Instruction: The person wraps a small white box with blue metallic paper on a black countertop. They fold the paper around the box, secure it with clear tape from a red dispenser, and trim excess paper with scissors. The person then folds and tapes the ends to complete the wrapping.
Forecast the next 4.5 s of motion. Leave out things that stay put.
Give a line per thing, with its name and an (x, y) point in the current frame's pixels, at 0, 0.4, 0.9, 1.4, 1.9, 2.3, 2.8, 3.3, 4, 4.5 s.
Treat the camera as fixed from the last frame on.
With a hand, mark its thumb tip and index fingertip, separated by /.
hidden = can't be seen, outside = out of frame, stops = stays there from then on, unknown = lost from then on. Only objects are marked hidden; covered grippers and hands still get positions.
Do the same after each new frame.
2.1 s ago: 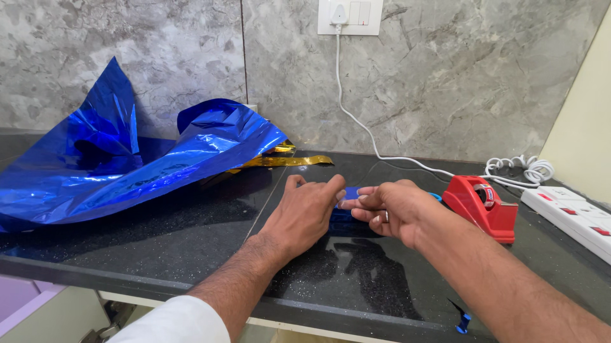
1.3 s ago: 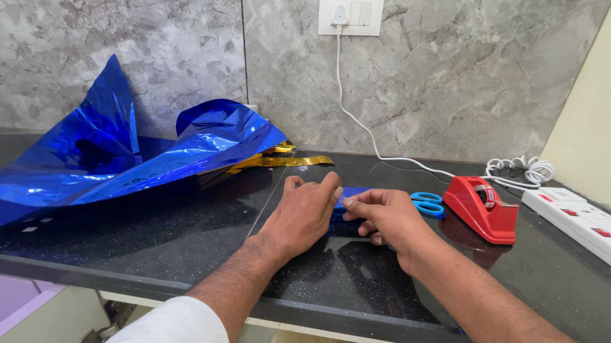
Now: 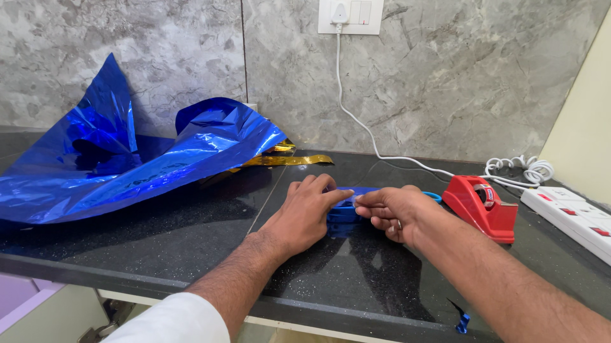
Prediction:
left hand: (318, 213)/(351, 192) (318, 217)/(350, 196) (320, 216)/(351, 197) (321, 213)/(350, 197) (322, 206)/(350, 201) (331, 199)/(339, 193) (331, 200)/(337, 190) (331, 201)/(338, 191) (321, 192)/(310, 177) (301, 195)/(301, 172)
right hand: (359, 202)/(361, 205) (357, 201)/(360, 207) (358, 206)/(363, 215) (353, 216)/(358, 199) (354, 216)/(359, 201) (351, 220)/(350, 201) (351, 219)/(358, 202) (354, 216)/(360, 207) (417, 195)/(420, 201) (464, 204)/(470, 211)

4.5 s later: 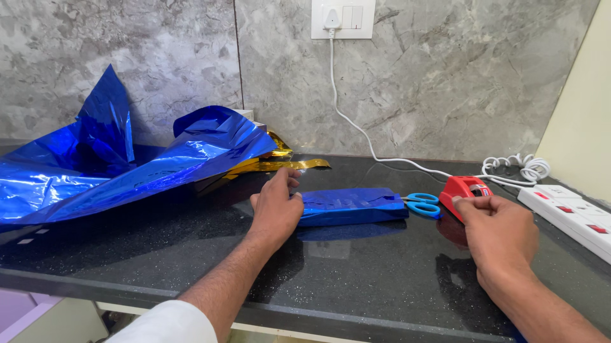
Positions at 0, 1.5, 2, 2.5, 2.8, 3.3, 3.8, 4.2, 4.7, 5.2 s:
piece of clear tape: hidden hidden hidden (502, 201) (502, 201) (504, 203) (508, 212) (504, 226) (500, 217) (449, 219)
left hand: (297, 198)/(297, 175) (316, 197)/(309, 182) (316, 199)/(309, 181) (316, 199)/(309, 181) (322, 202)/(321, 189) (325, 205)/(327, 195) (325, 204)/(327, 199) (324, 204)/(326, 199) (321, 204)/(330, 199) (326, 208)/(332, 204)
right hand: (459, 202)/(465, 209) (484, 202)/(491, 193) (492, 209)/(505, 197) (514, 195)/(517, 200) (523, 201)/(521, 202) (520, 209)/(513, 210) (512, 221)/(511, 219) (519, 227)/(516, 223) (509, 215)/(515, 209) (463, 219)/(475, 215)

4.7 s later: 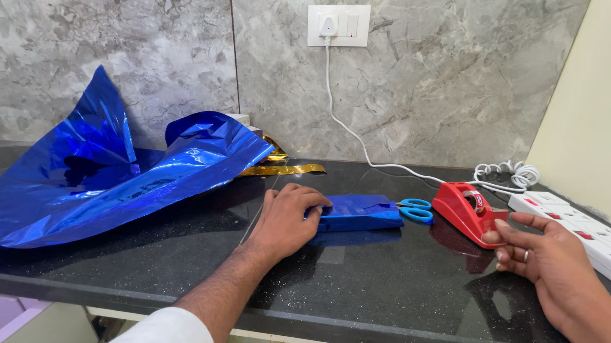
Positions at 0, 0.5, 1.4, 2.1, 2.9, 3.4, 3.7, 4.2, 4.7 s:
piece of clear tape: (495, 226) (445, 227) (366, 210) (364, 212) (369, 215) (366, 214) stops
left hand: (319, 210)/(328, 206) (325, 214)/(331, 210) (326, 223)/(351, 204) (330, 229)/(354, 210) (328, 226)/(356, 209) (326, 226)/(356, 210) (327, 224)/(357, 209) (326, 225)/(356, 209) (324, 223)/(350, 199)
right hand: (503, 224)/(510, 218) (459, 227)/(471, 223) (371, 207)/(372, 210) (370, 209)/(372, 211) (386, 205)/(387, 216) (378, 198)/(373, 195) (380, 225)/(370, 220) (378, 226)/(371, 221) (394, 221)/(403, 218)

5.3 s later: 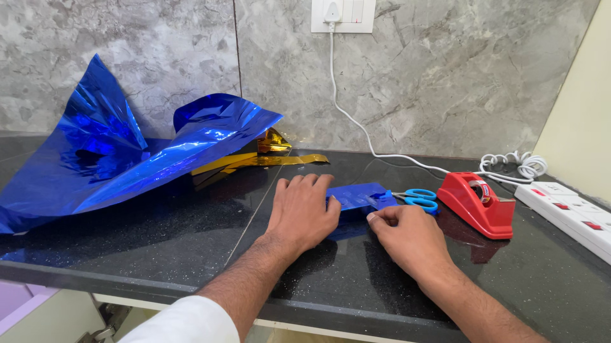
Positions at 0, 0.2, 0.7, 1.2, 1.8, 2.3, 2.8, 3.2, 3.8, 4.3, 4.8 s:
box wrapped in blue metallic paper: (345, 201) (346, 202) (343, 211) (342, 215) (336, 209) (340, 209) (338, 214) (339, 215) (337, 219) (347, 197) (353, 195)
left hand: (332, 199)/(327, 179) (338, 199)/(322, 182) (324, 201)/(324, 195) (327, 199)/(320, 200) (327, 187)/(314, 176) (332, 192)/(318, 184) (327, 185)/(317, 180) (329, 188)/(319, 182) (325, 181)/(325, 184) (329, 159)/(330, 156) (342, 169)/(339, 161)
right hand: (371, 217)/(377, 219) (371, 216)/(376, 218) (365, 229)/(361, 203) (362, 212)/(369, 204) (356, 215)/(364, 191) (364, 196)/(362, 184) (363, 187)/(359, 185) (363, 185)/(357, 186) (362, 186)/(355, 190) (367, 158)/(363, 156) (378, 174)/(376, 162)

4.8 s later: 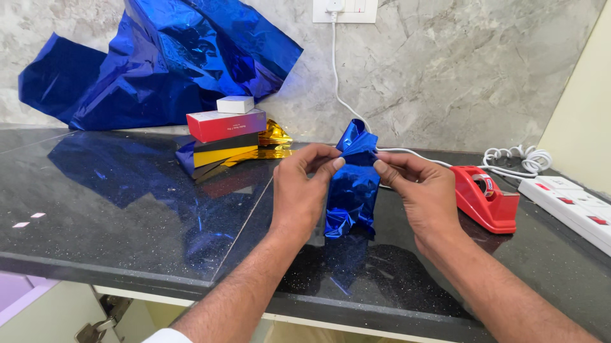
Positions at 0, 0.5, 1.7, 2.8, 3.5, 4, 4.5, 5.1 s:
box wrapped in blue metallic paper: (352, 189) (355, 201) (361, 207) (354, 210) (359, 210) (358, 209) (360, 211) (365, 208)
left hand: (341, 162)/(337, 155) (345, 180)/(331, 162) (346, 188)/(340, 170) (344, 189)/(337, 179) (355, 188)/(348, 181) (356, 187)/(341, 167) (356, 182)/(356, 178) (359, 178)/(350, 166)
right hand: (378, 168)/(376, 156) (371, 183)/(374, 162) (383, 194)/(388, 175) (376, 198)/(374, 185) (381, 189)/(374, 188) (381, 190)/(375, 184) (379, 193)/(382, 183) (384, 185)/(388, 181)

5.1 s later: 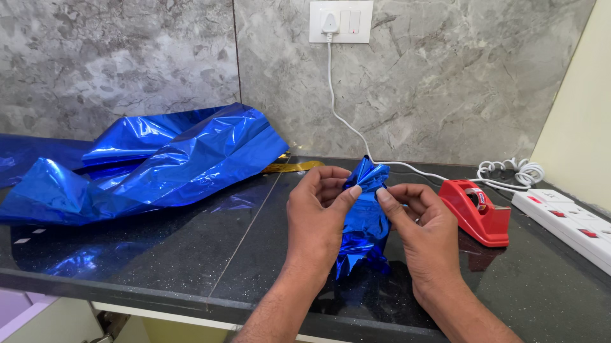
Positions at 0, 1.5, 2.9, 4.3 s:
right hand: (382, 196)/(387, 193) (365, 199)/(370, 174) (377, 209)/(369, 197) (371, 215)/(379, 193)

